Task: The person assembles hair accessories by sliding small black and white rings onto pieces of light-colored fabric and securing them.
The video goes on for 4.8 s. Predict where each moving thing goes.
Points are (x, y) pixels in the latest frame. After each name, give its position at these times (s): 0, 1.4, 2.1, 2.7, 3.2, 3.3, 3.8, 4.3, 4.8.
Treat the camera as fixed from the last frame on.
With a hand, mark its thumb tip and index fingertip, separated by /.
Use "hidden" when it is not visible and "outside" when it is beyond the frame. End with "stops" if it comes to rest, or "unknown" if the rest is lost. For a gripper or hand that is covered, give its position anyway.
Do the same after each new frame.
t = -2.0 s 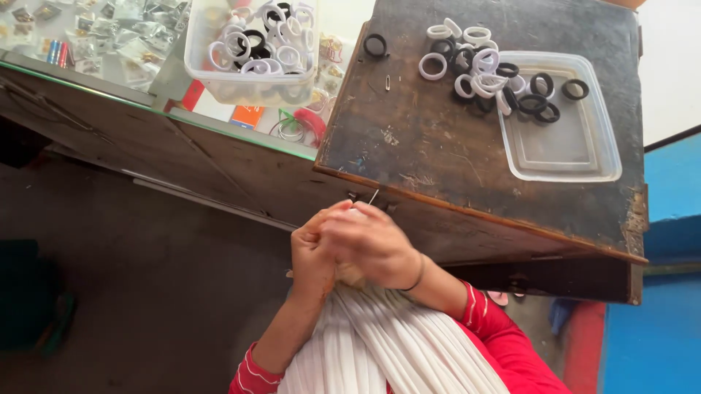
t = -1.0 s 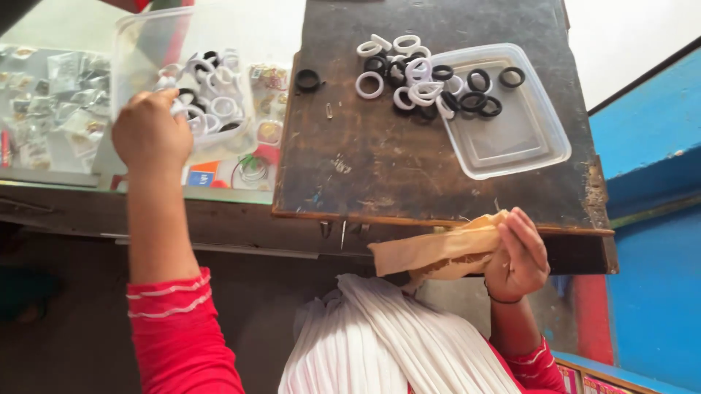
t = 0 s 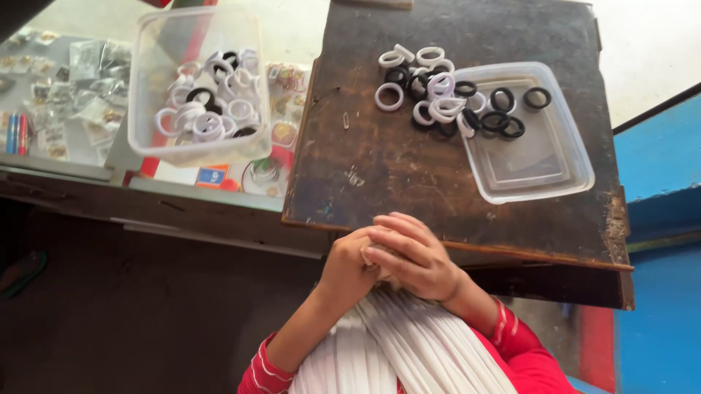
beige cloth: (386, 280) (448, 261) (414, 282) (403, 297) (359, 308) (339, 303) (295, 329) (359, 286) (446, 265)
white hair tie: (389, 96) (386, 105) (409, 224) (400, 255) (346, 267) (321, 270) (286, 278) (221, 161) hidden
left hand: (385, 253)/(388, 244) (388, 125)/(382, 112) (404, 241)/(409, 228) (397, 268)/(395, 257) (347, 281)/(353, 275) (311, 292)/(323, 282) (266, 303)/(286, 304) (218, 179)/(211, 168) (210, 96)/(180, 101)
right hand: (379, 265)/(369, 247) (486, 218)/(495, 208) (407, 250)/(404, 240) (400, 249)/(394, 237) (356, 272)/(346, 260) (346, 268)/(345, 260) (301, 302)/(286, 301) (392, 275)/(391, 275) (491, 231)/(497, 229)

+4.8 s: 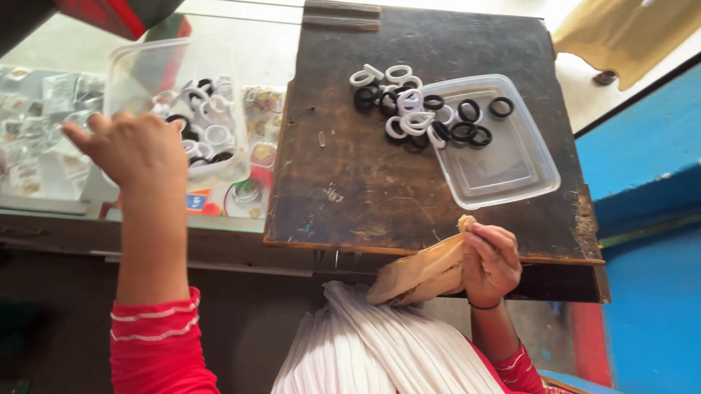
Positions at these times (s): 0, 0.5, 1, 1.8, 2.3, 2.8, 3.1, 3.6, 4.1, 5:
beige cloth: (425, 271) (433, 272) (437, 271) (427, 279) (418, 287) (420, 286) (409, 295) (416, 267) (417, 270) (428, 259)
white hair tie: (396, 127) (394, 136) (403, 149) (421, 244) (416, 252) (410, 261) (405, 257) (360, 209) hidden hidden
left hand: (183, 125)/(153, 131) (393, 152)/(390, 143) (403, 162)/(399, 155) (417, 254)/(424, 241) (416, 267)/(420, 253) (410, 264)/(410, 251) (405, 265)/(404, 256) (354, 212)/(346, 218) (191, 135)/(173, 133) (398, 205)/(392, 185)
right hand: (465, 235)/(469, 233) (460, 245)/(467, 244) (460, 244)/(468, 241) (432, 262)/(428, 255) (419, 271)/(414, 257) (418, 262)/(411, 250) (412, 262)/(411, 249) (423, 236)/(421, 228) (430, 235)/(432, 228) (420, 207)/(415, 188)

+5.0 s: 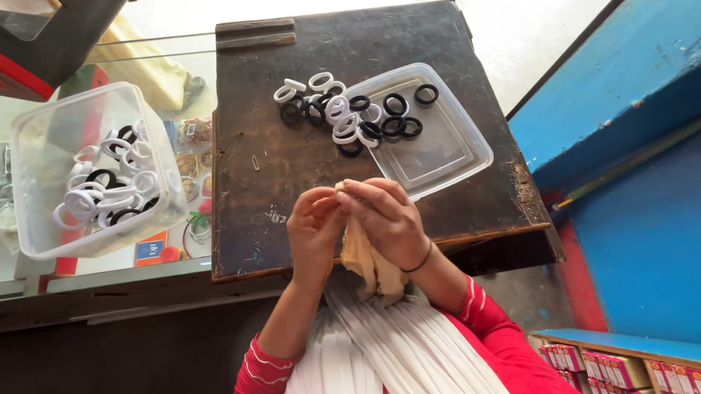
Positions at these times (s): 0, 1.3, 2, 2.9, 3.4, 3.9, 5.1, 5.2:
beige cloth: (370, 259) (361, 261) (373, 261) (385, 259) (367, 258) (358, 259) (355, 268) (355, 268)
black hair tie: hidden (335, 211) hidden (129, 200) stops
white hair tie: (367, 137) (367, 137) (367, 137) (378, 138) (346, 204) (338, 215) (324, 205) (325, 206)
left hand: (343, 209)/(333, 190) (325, 225)/(309, 187) (172, 182)/(169, 189) (371, 142)/(375, 138) (348, 213)/(346, 205) (340, 220)/(341, 206) (318, 203)/(328, 194) (320, 203)/(329, 195)
right hand: (356, 209)/(342, 193) (358, 207)/(345, 196) (383, 209)/(372, 198) (400, 206)/(397, 199) (372, 211)/(367, 201) (360, 209)/(351, 196) (347, 230)/(329, 212) (344, 233)/(327, 217)

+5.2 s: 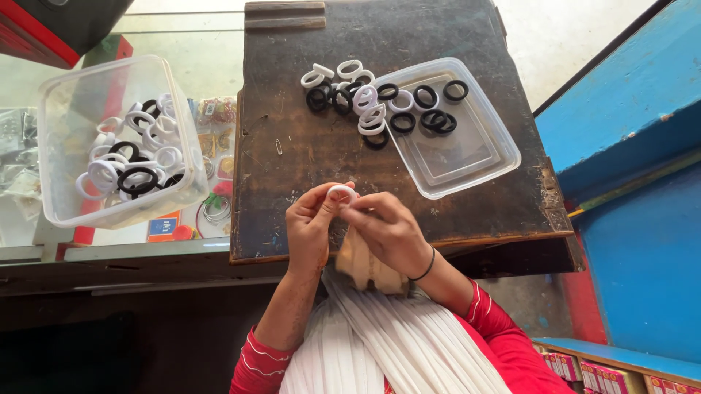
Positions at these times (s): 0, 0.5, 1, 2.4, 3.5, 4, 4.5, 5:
beige cloth: (368, 260) (389, 253) (408, 247) (395, 256) (369, 271) (360, 265) (365, 266) (371, 262)
white hair tie: (341, 196) (227, 159) hidden hidden hidden hidden hidden hidden
white hair tie: (324, 70) (324, 70) (324, 70) (340, 204) (351, 227) (336, 214) (340, 214) (192, 161)
left hand: (334, 192)/(343, 185) (227, 170)/(214, 159) (195, 135)/(182, 120) (341, 212)/(344, 207) (354, 231)/(352, 216) (329, 218)/(339, 203) (332, 216)/(342, 210) (199, 174)/(187, 161)
right hand: (358, 224)/(342, 207) (395, 214)/(387, 202) (420, 204)/(420, 192) (404, 207)/(402, 198) (363, 223)/(350, 210) (360, 217)/(357, 210) (365, 224)/(350, 207) (368, 219)/(351, 208)

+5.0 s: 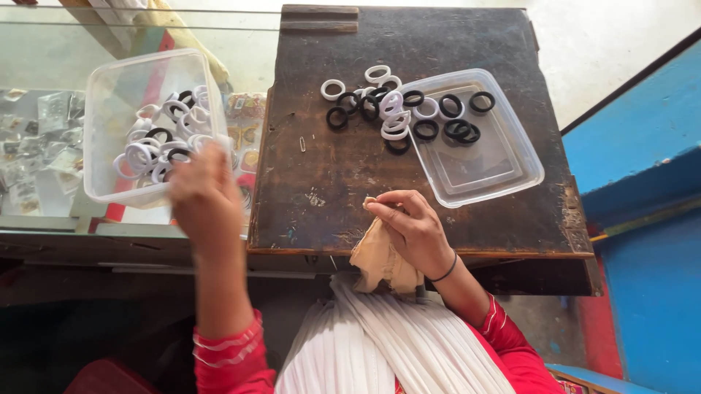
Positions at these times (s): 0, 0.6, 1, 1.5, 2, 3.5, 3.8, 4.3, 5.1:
beige cloth: (383, 259) (380, 253) (383, 251) (379, 247) (376, 251) (374, 261) (395, 253) (399, 246) (382, 248)
white hair tie: (333, 90) (333, 90) (326, 84) (350, 193) (358, 199) (347, 205) (215, 142) (175, 150) (175, 150)
black hair tie: (337, 118) (337, 118) (337, 118) (337, 118) (337, 118) (337, 118) (337, 118) (337, 118) (370, 188)
left hand: (227, 158)/(218, 145) (247, 89)/(245, 80) (323, 95)/(320, 93) (347, 206)/(347, 198) (352, 213)/(331, 176) (344, 207)/(332, 187) (226, 149)/(217, 140) (317, 133)/(318, 127) (366, 210)/(367, 197)
right hand: (384, 217)/(369, 204) (380, 216)/(367, 203) (380, 217)/(367, 202) (383, 201)/(380, 189) (385, 196)/(377, 179) (366, 220)/(353, 205) (401, 209)/(391, 195) (400, 205)/(391, 190) (378, 211)/(363, 194)

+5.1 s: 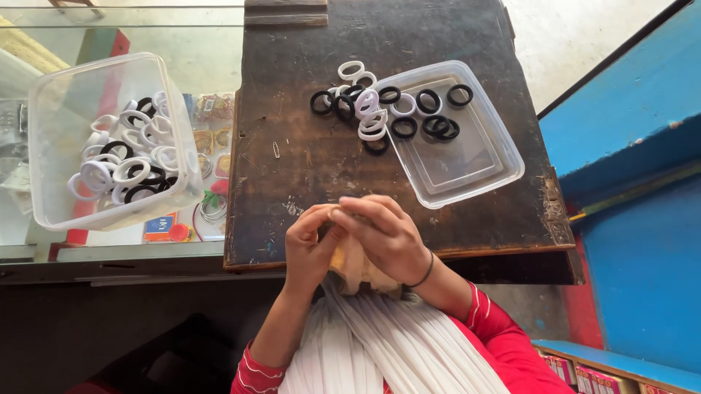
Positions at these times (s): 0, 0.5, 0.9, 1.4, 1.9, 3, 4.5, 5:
beige cloth: (360, 266) (361, 269) (365, 265) (368, 264) (366, 264) (376, 251) (358, 251) (356, 256)
black hair tie: (345, 201) (342, 216) (349, 213) (340, 207) (320, 197) hidden hidden hidden
black hair tie: (322, 102) (322, 102) (322, 102) (322, 102) (322, 102) (327, 98) (338, 196) (335, 188)
left hand: (344, 223)/(343, 210) (342, 226)/(342, 213) (338, 211)/(331, 183) (339, 205)/(333, 187) (314, 196)/(306, 184) (332, 113)/(326, 106) (335, 204)/(341, 194) (323, 195)/(331, 183)
right hand: (355, 226)/(336, 212) (359, 218)/(343, 203) (361, 207)/(356, 194) (369, 206)/(361, 194) (359, 206)/(362, 201) (365, 205)/(359, 195) (356, 198)/(348, 184) (343, 208)/(335, 197)

